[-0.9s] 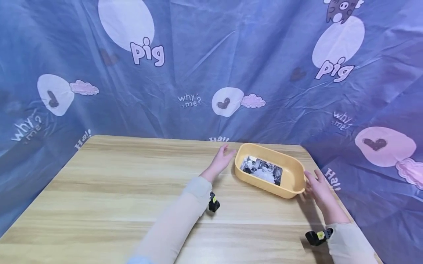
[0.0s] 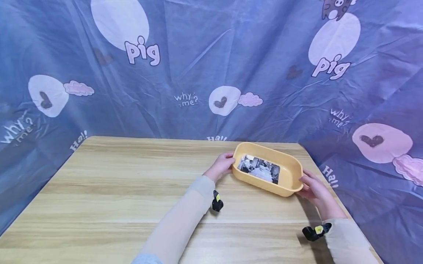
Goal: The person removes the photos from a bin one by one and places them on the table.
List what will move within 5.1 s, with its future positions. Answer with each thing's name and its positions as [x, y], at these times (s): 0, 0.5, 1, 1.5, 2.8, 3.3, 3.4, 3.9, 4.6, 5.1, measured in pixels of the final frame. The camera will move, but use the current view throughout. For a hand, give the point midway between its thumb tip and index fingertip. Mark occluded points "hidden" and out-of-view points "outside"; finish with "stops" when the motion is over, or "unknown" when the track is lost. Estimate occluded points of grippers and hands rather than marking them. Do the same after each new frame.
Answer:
yellow plastic bin: [268, 169] [253, 169] [229, 169] [207, 174] [189, 180] stops
black-and-white photo of people in a room: [259, 169] [245, 170] [222, 171] [202, 178] [185, 183] stops
left hand: [240, 158] [224, 160] [200, 164] [175, 177] [154, 184] stops
right hand: [305, 175] [290, 172] [265, 170] [246, 172] [204, 164] [196, 173] [196, 175] [197, 182] stops

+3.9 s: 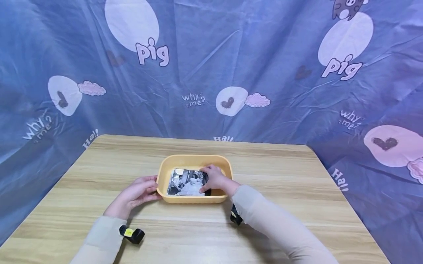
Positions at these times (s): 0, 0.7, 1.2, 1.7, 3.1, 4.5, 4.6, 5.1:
black-and-white photo of people in a room: [189, 183] [190, 184] [189, 184] [190, 182] [246, 145] [243, 159] stops
right hand: [203, 182] [203, 185] [202, 184] [202, 181] [260, 151] [260, 156] [258, 151] [220, 155]

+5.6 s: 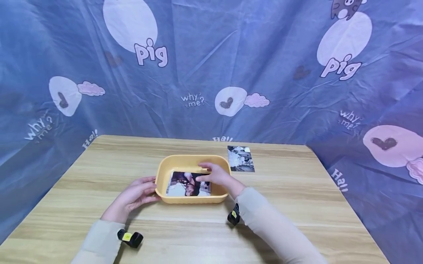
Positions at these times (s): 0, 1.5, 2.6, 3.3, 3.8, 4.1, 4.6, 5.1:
color photo of dark-haired woman: [189, 184] [189, 184] [191, 183] [231, 146] [266, 155] [266, 158] stops
right hand: [200, 173] [202, 183] [205, 174] [249, 149] [283, 161] [282, 164] [282, 165] [282, 160]

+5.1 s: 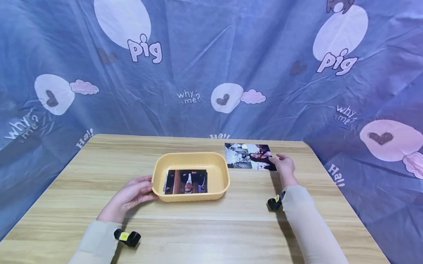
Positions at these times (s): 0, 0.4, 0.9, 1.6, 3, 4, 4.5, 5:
color photo of man in suit: [186, 182] [186, 182] [186, 182] [186, 182] [187, 178] [224, 140] [264, 145] [286, 156]
right hand: [279, 157] [259, 143] [211, 156] [196, 176] [201, 170] [241, 142] [281, 150] [303, 162]

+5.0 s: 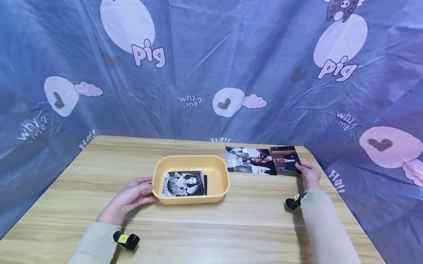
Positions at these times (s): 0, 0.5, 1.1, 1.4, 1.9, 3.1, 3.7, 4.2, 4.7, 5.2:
black-and-white photo of woman: [184, 184] [184, 184] [184, 184] [184, 184] [184, 184] [183, 185] [183, 185] [184, 185] [185, 179] [198, 155]
right hand: [303, 166] [303, 168] [300, 156] [276, 144] [210, 157] [193, 181] [194, 182] [195, 181] [198, 172] [220, 153]

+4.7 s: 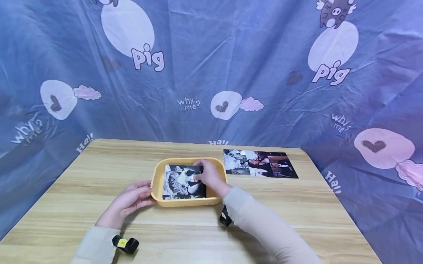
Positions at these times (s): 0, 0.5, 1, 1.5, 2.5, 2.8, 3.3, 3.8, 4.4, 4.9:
black-and-white photo of woman: [184, 180] [197, 156] [257, 144] [294, 162] [301, 171] stops
right hand: [197, 174] [218, 155] [276, 150] [313, 169] [322, 177] [322, 177] [313, 162] [270, 141] [202, 161] [192, 176]

